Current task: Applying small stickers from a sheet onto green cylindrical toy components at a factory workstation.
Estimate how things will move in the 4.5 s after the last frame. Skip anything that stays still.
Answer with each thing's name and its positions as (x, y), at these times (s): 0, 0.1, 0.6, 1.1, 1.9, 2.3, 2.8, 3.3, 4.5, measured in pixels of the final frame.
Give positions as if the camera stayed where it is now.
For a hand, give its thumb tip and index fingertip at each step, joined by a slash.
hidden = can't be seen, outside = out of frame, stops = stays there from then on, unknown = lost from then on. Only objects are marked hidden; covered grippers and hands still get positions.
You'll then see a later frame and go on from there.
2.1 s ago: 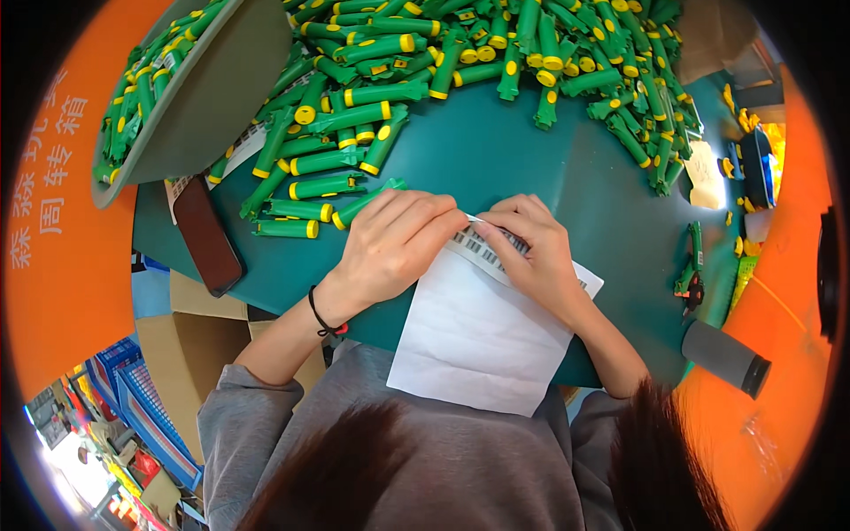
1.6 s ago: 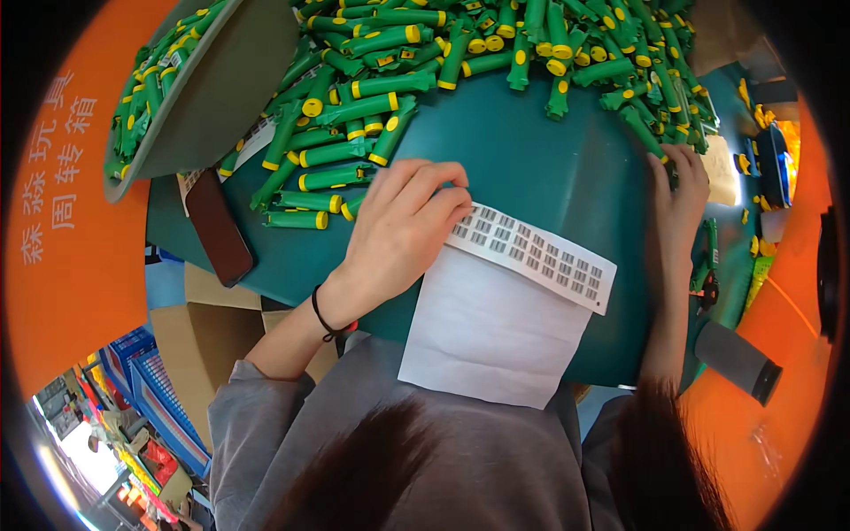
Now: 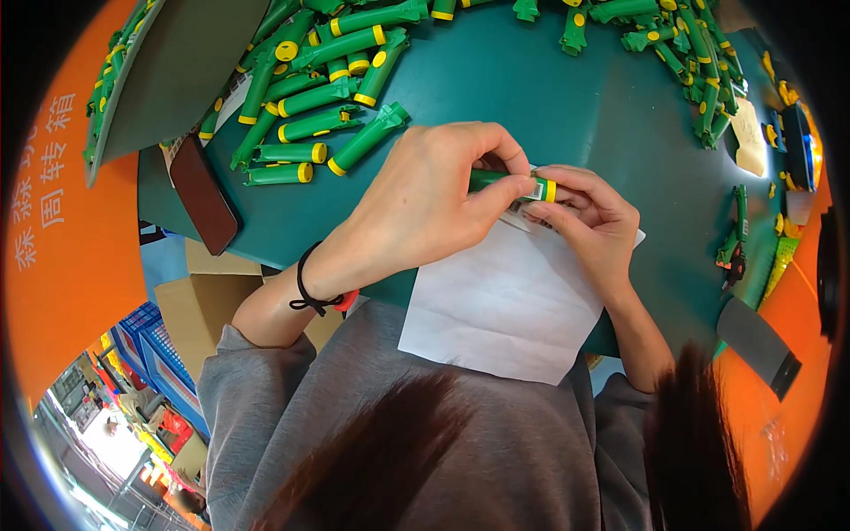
white barcode sticker sheet: (505, 299) (505, 299) (505, 299) (505, 273) (519, 288) (515, 287) (524, 289) (529, 270) (541, 283)
green toy tube with yellow cap: (507, 185) (508, 187) (490, 165) hidden hidden hidden hidden hidden hidden
left hand: (517, 185)/(510, 170) (523, 184)/(511, 170) (513, 150)/(506, 149) (360, 75)/(347, 40) (477, 189)/(503, 172) (484, 183)/(498, 169) (497, 205)/(501, 171) (479, 212)/(467, 138) (490, 198)/(497, 186)
right hand: (536, 211)/(539, 169) (538, 211)/(541, 169) (536, 212)/(545, 160) (518, 220)/(526, 164) (526, 198)/(533, 165) (526, 198)/(531, 168) (538, 219)/(551, 170) (624, 248)/(637, 218) (630, 225)/(642, 201)

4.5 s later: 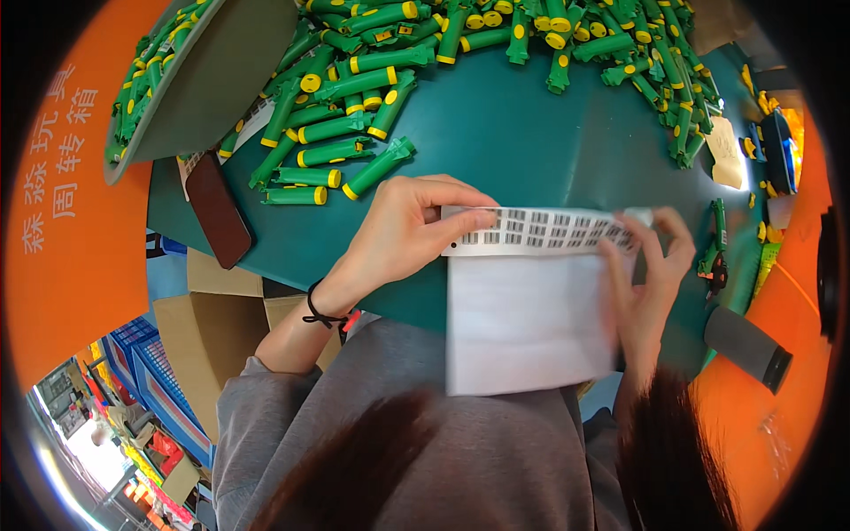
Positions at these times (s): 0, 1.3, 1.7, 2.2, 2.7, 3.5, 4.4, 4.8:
white barcode sticker sheet: (531, 299) (507, 293) (512, 271) (508, 295) (508, 295) (508, 295) (508, 295) (497, 280)
green toy tube with yellow cap: (559, 70) (559, 70) (557, 80) (543, 178) (541, 209) (538, 211) (536, 216) (96, 76)
small barcode sticker: hidden hidden (494, 182) (517, 120) (573, 220) (569, 218) (547, 217) (94, 80)
left hand: (485, 223)/(491, 212) (484, 187)/(489, 175) (485, 192)/(479, 168) (522, 196)/(498, 115) (547, 219)/(547, 204) (547, 215)/(544, 203) (549, 211)/(539, 208) (89, 87)/(106, 70)
right hand: (612, 243)/(621, 221) (532, 194)/(524, 190) (579, 85)/(561, 63) (566, 215)/(569, 168) (564, 241)/(574, 196) (560, 244)/(572, 196) (549, 244)/(561, 195) (541, 229)/(534, 176)

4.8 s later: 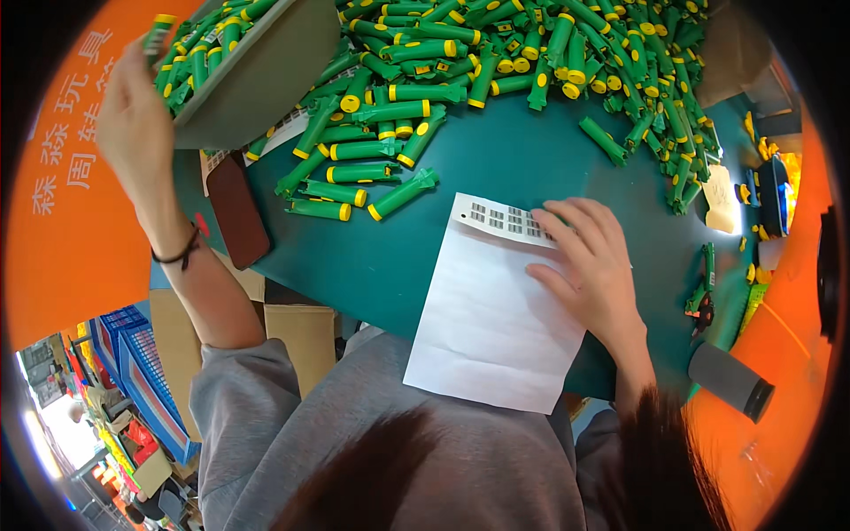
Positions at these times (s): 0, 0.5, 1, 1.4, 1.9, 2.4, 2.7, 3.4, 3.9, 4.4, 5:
white barcode sticker sheet: (502, 305) (503, 314) (515, 317) (518, 313) (546, 312) (537, 322) stops
green toy tube without cap: (602, 141) (602, 141) (602, 141) (602, 141) (607, 141) (580, 210) (564, 225) (570, 237) (568, 236) (567, 232) (565, 239)
small barcode sticker: hidden hidden hidden hidden hidden (536, 220) (585, 228) (590, 246) (587, 245) (595, 239) (582, 248)
left hand: (148, 48)/(166, 37) (497, 254)/(496, 209) (496, 261)/(511, 235) (500, 251)/(506, 240) (508, 252)/(516, 239) (517, 225)/(520, 213) (565, 226)/(566, 217) (577, 241)/(577, 232) (571, 238)/(573, 228) (569, 229)/(575, 221) (571, 240)/(569, 233)
right hand: (546, 264)/(546, 216) (495, 328)/(498, 307) (529, 268)/(518, 257) (529, 262)/(517, 258) (615, 140)/(625, 120) (592, 218)/(591, 191) (579, 250)/(588, 207) (577, 263)/(590, 223) (572, 263)/(586, 222) (569, 257)/(580, 217) (565, 266)/(578, 225)

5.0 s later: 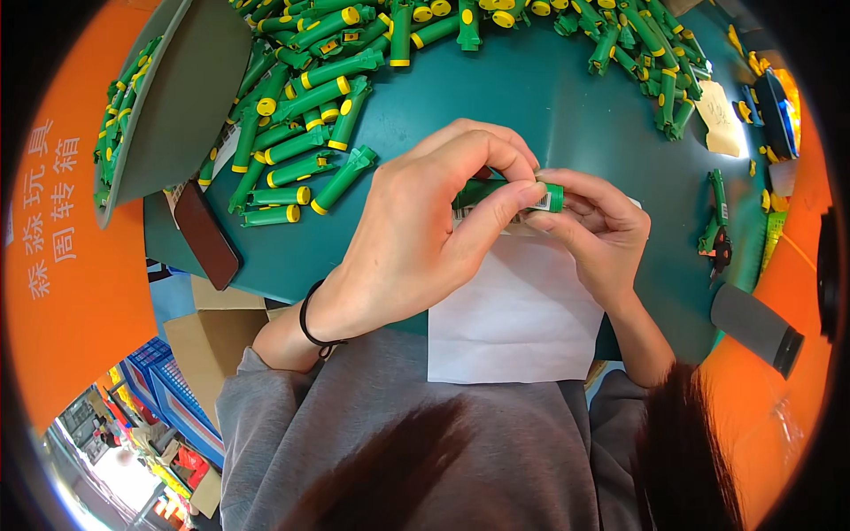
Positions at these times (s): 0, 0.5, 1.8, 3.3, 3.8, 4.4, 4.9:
white barcode sticker sheet: (515, 295) (515, 295) (515, 295) (501, 289) (514, 245) (534, 264) (543, 273)
green toy tube without cap: (510, 195) (504, 193) (556, 188) (703, 201) stops
small barcode sticker: (541, 200) (529, 196) (576, 189) hidden hidden hidden hidden
left hand: (524, 194)/(519, 185) (526, 194)/(511, 167) (527, 229)/(535, 146) (459, 238)/(463, 203) (442, 202)/(446, 186) (479, 192)/(475, 179) (477, 195)/(481, 187)
right hand: (533, 223)/(538, 171) (529, 224)/(534, 174) (569, 200)/(572, 165) (507, 231)/(495, 209) (507, 174)/(481, 168) (610, 139)/(587, 135) (617, 66)/(604, 34)

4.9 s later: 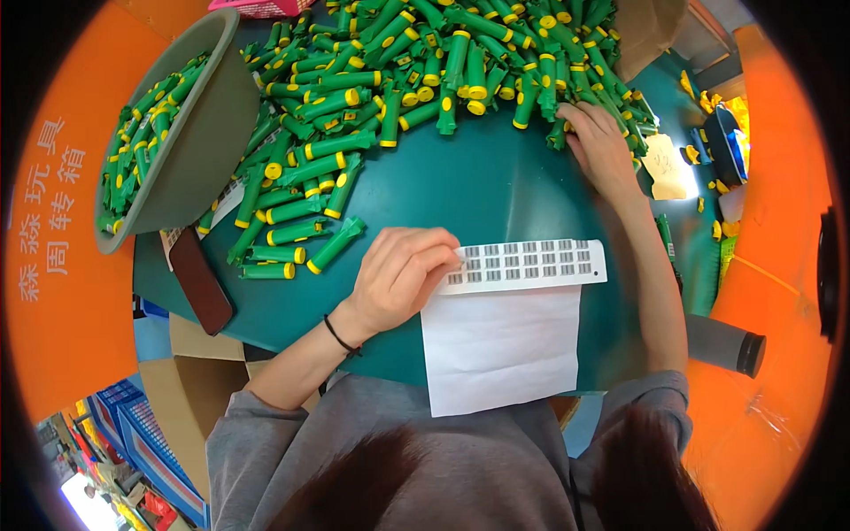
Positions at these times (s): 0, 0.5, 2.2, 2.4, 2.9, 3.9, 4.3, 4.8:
white barcode sticker sheet: (505, 325) (490, 346) (490, 346) (490, 346) (490, 346) (470, 330) stops
green toy tube with yellow cap: (560, 127) (497, 243) (473, 265) (474, 263) (478, 254) hidden hidden hidden
left hand: (447, 263)/(451, 256) (453, 261)/(449, 249) (478, 263)/(472, 257) (483, 263)/(472, 250) (490, 257)/(484, 251) (439, 274)/(440, 260) (433, 270)/(438, 257) (448, 271)/(446, 257)
right hand: (569, 139)/(558, 113) (506, 252)/(498, 214) unknown

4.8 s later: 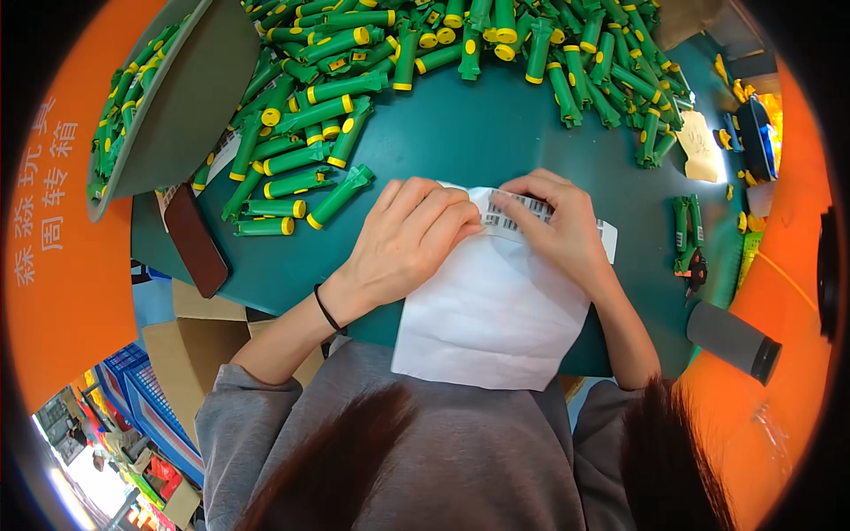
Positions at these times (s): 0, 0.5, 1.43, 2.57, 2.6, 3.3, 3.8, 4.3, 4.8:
white barcode sticker sheet: (494, 292) (526, 298) (526, 298) (526, 298) (526, 298) (526, 298) (526, 298) (529, 298) (506, 281)
green toy tube with yellow cap: (563, 96) (557, 85) (512, 203) (502, 210) (502, 210) (501, 211) (507, 217) (219, 49) hidden
small barcode sticker: hidden (478, 196) (492, 161) (528, 215) (528, 215) (527, 214) (520, 219) hidden hidden
left hand: (467, 227)/(466, 212) (463, 203)/(456, 192) (464, 161)/(468, 157) (512, 212)/(509, 200) (512, 211)/(508, 200) (511, 210)/(502, 199) (526, 206)/(508, 193) (219, 86)/(226, 52) (470, 238)/(452, 182)
right hand: (502, 200)/(505, 192) (551, 95)/(562, 86) (527, 229)/(540, 188) (520, 244)/(535, 192) (520, 244)/(535, 192) (519, 243)/(537, 193) (522, 237)/(533, 192) (543, 224)/(533, 192) (512, 256)/(508, 238)

